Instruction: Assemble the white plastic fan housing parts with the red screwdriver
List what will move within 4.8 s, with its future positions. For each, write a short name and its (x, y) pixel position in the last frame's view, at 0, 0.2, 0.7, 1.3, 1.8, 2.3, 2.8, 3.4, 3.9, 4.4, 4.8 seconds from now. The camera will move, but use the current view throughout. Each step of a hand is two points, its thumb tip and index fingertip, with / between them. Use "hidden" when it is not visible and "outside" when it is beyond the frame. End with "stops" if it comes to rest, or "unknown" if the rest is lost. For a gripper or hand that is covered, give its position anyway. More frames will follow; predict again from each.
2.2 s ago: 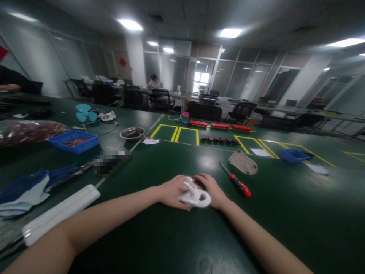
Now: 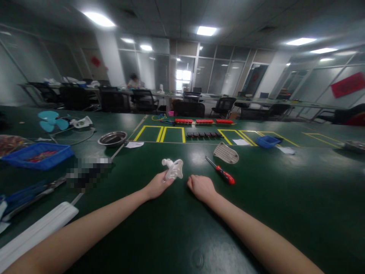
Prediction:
white plastic fan bracket with pivot joint: (173, 169) (174, 169) (174, 170) (174, 170) (173, 169) (177, 169) (176, 172) (174, 175) stops
left hand: (175, 177)/(176, 175) (175, 178)/(177, 175) (175, 178)/(177, 176) (175, 179)/(177, 175) (175, 180)/(176, 171) (175, 181)/(172, 162) (176, 182)/(175, 166) (173, 177)/(174, 165) (174, 178)/(175, 169) stops
right hand: (189, 178)/(192, 183) (188, 178)/(191, 180) (183, 186)/(192, 189) (184, 185)/(194, 189) (187, 182)/(193, 188) (186, 184)/(194, 189) (186, 183)/(193, 189) (188, 184)/(193, 187) (186, 183)/(193, 187) stops

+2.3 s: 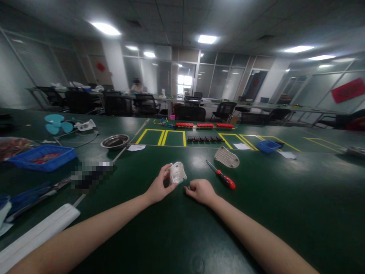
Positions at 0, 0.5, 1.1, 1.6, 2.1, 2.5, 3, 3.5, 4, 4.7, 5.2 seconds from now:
white plastic fan bracket with pivot joint: (177, 173) (177, 175) (174, 179) stops
small metal washer fastener: (188, 187) (188, 185) (188, 185) (189, 185) (189, 184) (189, 183) (191, 182) (191, 182) (190, 184) (189, 181) (190, 179)
left hand: (176, 184)/(173, 166) (177, 186)/(176, 170) (174, 180)/(174, 169) (175, 181)/(176, 173) stops
right hand: (186, 188)/(194, 193) (187, 187)/(194, 193) (188, 188)/(194, 191) (187, 187)/(194, 190) (187, 185)/(194, 190) (188, 184)/(194, 189) (188, 182)/(192, 186) (186, 183)/(192, 186) (185, 187)/(192, 192) stops

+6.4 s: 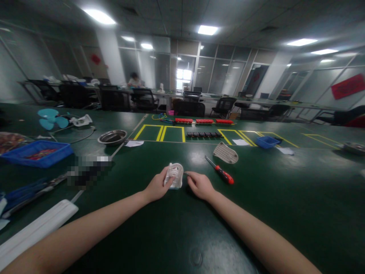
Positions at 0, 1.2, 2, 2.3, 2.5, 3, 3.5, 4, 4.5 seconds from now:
small metal washer fastener: (186, 173) (185, 175) (187, 175) (186, 182) (184, 186) (179, 191) hidden hidden hidden
left hand: (174, 178)/(176, 170) (174, 178)/(175, 170) (174, 178)/(176, 170) (174, 179)/(175, 170) (175, 185)/(177, 172) (174, 191)/(180, 175) (174, 189)/(181, 175) (174, 187)/(181, 174) (174, 186)/(180, 174)
right hand: (188, 178)/(183, 174) (186, 179)/(187, 183) (188, 180)/(190, 185) (187, 186)/(185, 184) (185, 188)/(185, 188) (181, 196)/(186, 196) (181, 192)/(185, 191) (180, 190)/(183, 188) (182, 188)/(185, 187)

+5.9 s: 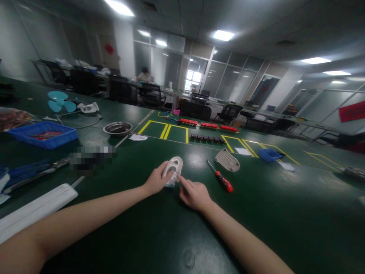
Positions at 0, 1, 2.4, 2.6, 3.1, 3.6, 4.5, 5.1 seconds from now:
white plastic fan bracket with pivot joint: (173, 170) (167, 163) (168, 175) (168, 175) (167, 172) stops
red and black screwdriver: (223, 180) (204, 186) (195, 195) stops
left hand: (173, 172)/(174, 166) (170, 165)/(171, 160) (169, 171)/(168, 160) (167, 171)/(167, 160) stops
right hand: (182, 190)/(177, 176) (207, 195)/(207, 187) (199, 203)/(199, 192) (199, 203)/(204, 184) (200, 201)/(207, 181) stops

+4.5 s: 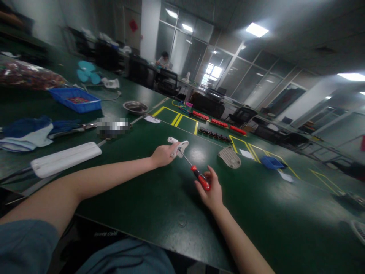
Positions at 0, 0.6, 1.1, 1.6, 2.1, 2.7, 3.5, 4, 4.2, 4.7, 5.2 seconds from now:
white plastic fan bracket with pivot joint: (179, 148) (179, 148) (179, 147) (179, 147) (177, 143) (154, 123) stops
red and black screwdriver: (198, 175) (198, 175) (198, 174) (197, 176) (198, 176) (200, 175) (200, 176) (221, 178) (222, 177) (222, 179) (219, 179)
white ribbed plastic clamp base: (230, 158) (230, 158) (230, 158) (230, 158) (230, 158) (230, 158) (230, 158) (230, 158) (231, 157) (210, 156) (185, 155)
left hand: (176, 152)/(179, 143) (175, 153)/(180, 143) (176, 153)/(180, 143) (176, 152)/(180, 143) (174, 146)/(178, 137) (157, 122)/(153, 118) (166, 122)/(163, 115) (224, 154)/(223, 143) (233, 159)/(231, 150) unknown
right hand: (199, 182)/(208, 167) (200, 182)/(208, 166) (201, 182)/(209, 167) (197, 184)/(206, 168) (198, 182)/(202, 168) (200, 183)/(201, 170) (199, 184)/(200, 176) (212, 181)/(212, 171) (210, 181)/(210, 172) stops

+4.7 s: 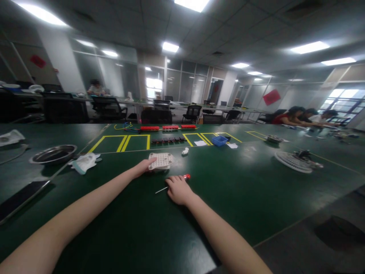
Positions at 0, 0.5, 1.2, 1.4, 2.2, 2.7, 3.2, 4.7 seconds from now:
white ribbed plastic clamp base: (165, 164) (135, 179) (144, 204) stops
right hand: (169, 189)/(166, 182) (168, 188)/(164, 182) (167, 188)/(163, 182) (168, 183)/(169, 179) (161, 186)/(157, 181) (161, 186)/(157, 181) (160, 182)/(159, 180) (163, 179)/(157, 182)

